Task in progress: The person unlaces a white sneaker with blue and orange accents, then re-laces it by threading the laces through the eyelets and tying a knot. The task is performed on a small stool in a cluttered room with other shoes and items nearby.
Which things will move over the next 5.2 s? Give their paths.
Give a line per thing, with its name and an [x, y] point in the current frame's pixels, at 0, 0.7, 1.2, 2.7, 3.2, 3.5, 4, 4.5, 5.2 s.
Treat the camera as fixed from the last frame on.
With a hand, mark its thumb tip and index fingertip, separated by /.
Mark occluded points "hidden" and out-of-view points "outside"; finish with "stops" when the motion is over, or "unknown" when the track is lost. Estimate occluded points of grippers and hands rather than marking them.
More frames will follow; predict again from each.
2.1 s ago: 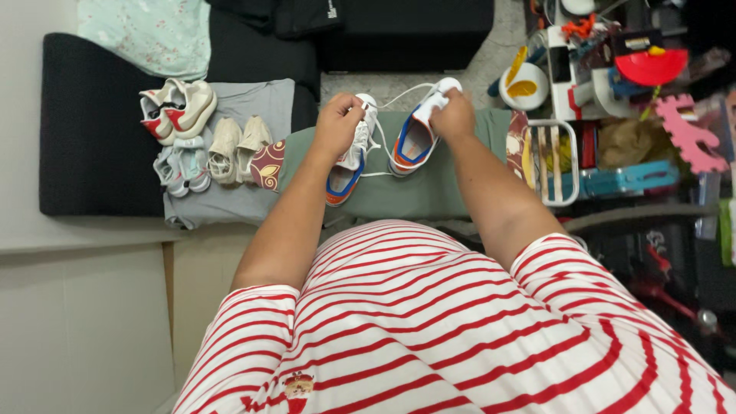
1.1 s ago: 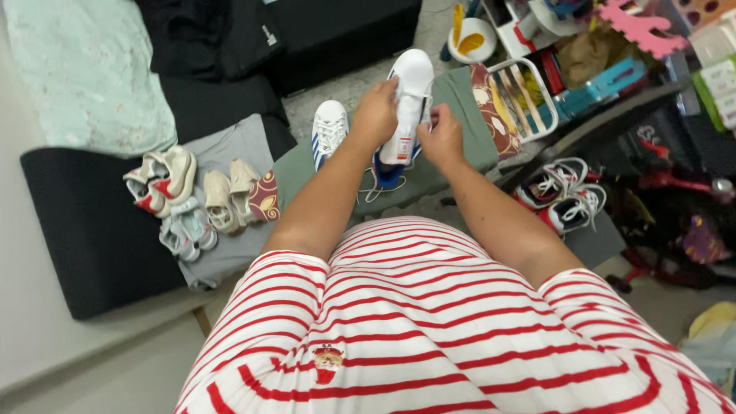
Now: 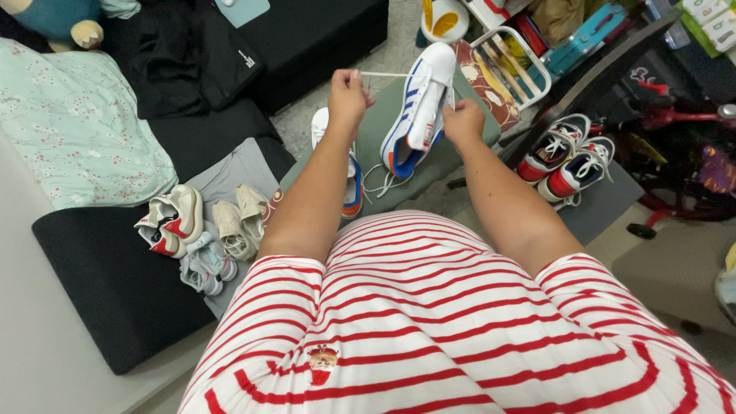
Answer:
white sneaker with blue and orange accents: [419, 110] [431, 123] [465, 104] [465, 104] [465, 104] [465, 104] [465, 104] [443, 110] [436, 117]
white shoelace: [385, 75] [436, 132] [417, 91] [395, 84] [394, 108] [395, 96] [426, 74] [398, 88] [391, 76]
left hand: [359, 73]/[361, 77] [388, 84]/[382, 101] [399, 71]/[406, 80] [358, 107]/[364, 117] [357, 106]/[361, 115] [359, 96]/[365, 109] [399, 71]/[411, 74] [393, 32]/[402, 44] [360, 16]/[372, 24]
right hand: [447, 109]/[455, 110] [472, 104]/[469, 104] [423, 62]/[412, 68] [439, 46]/[420, 42] [428, 77]/[415, 94] [423, 103]/[423, 130] [431, 107]/[436, 108] [471, 115]/[472, 111] [477, 106]/[474, 104]

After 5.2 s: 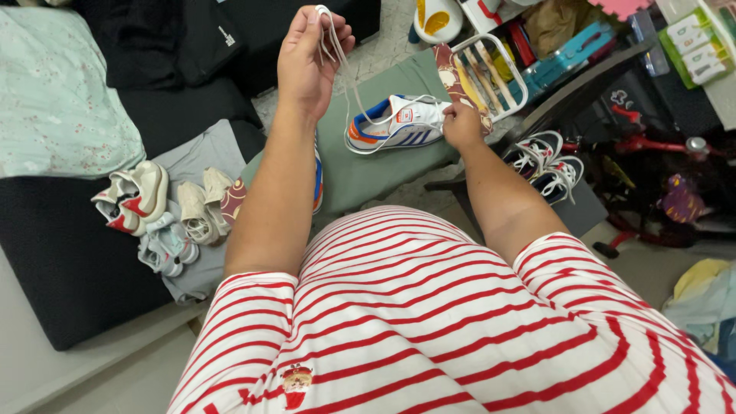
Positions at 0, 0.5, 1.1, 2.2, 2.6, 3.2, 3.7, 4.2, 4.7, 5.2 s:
white sneaker with blue and orange accents: [403, 123] [403, 123] [407, 126] [414, 136] [414, 134] [401, 116] [388, 104] stops
white shoelace: [348, 80] [342, 70] [343, 68] [353, 74] [348, 80] [351, 85] [364, 89] [386, 86] [397, 138] [377, 105]
left hand: [312, 15]/[325, 25] [301, 11]/[315, 19] [298, 7]/[312, 15] [313, 5]/[327, 16] [311, 18]/[324, 26] [331, 25]/[342, 34] [354, 57]/[360, 71] [359, 107]/[363, 121] [363, 166]/[365, 167] [386, 95]/[391, 110]
right hand: [448, 114]/[446, 111] [451, 115]/[454, 104] [446, 108]/[454, 106] [442, 108]/[439, 104] [442, 108]/[436, 105] [415, 87]/[411, 82] [394, 77]/[369, 108] [423, 48]/[406, 51] [424, 51]/[415, 59] [368, 117]/[364, 125]

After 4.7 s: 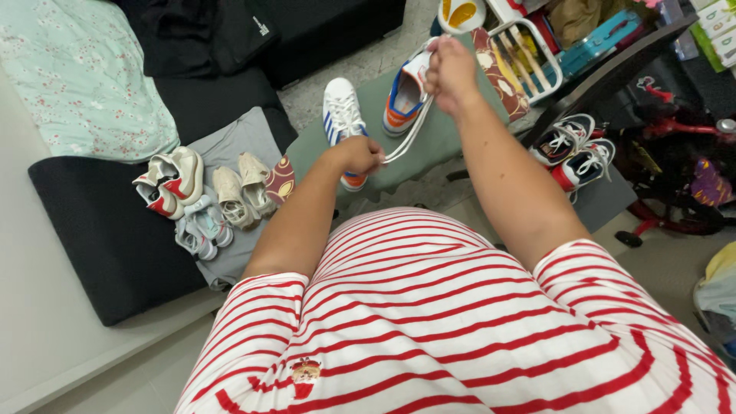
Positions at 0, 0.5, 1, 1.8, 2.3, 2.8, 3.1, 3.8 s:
white sneaker with blue and orange accents: [412, 87] [412, 87] [407, 86] [422, 50] [433, 30] [432, 46] [423, 49] [366, 72]
white shoelace: [414, 129] [394, 95] [402, 119] [422, 150] [422, 150] [422, 150] [421, 137] [387, 113]
left hand: [380, 157]/[382, 158] [404, 84]/[409, 100] [398, 73]/[398, 87] [405, 100]/[401, 112] [414, 115]/[416, 115] [417, 108]/[414, 114] [411, 102]/[405, 117] [386, 109]/[386, 123]
right hand: [444, 39]/[434, 47] [386, 107]/[381, 115] [388, 128]/[388, 139] [423, 61]/[421, 57] [407, 74]/[405, 71] [438, 80]/[435, 60] [432, 101]/[442, 92] [400, 108]/[406, 114]

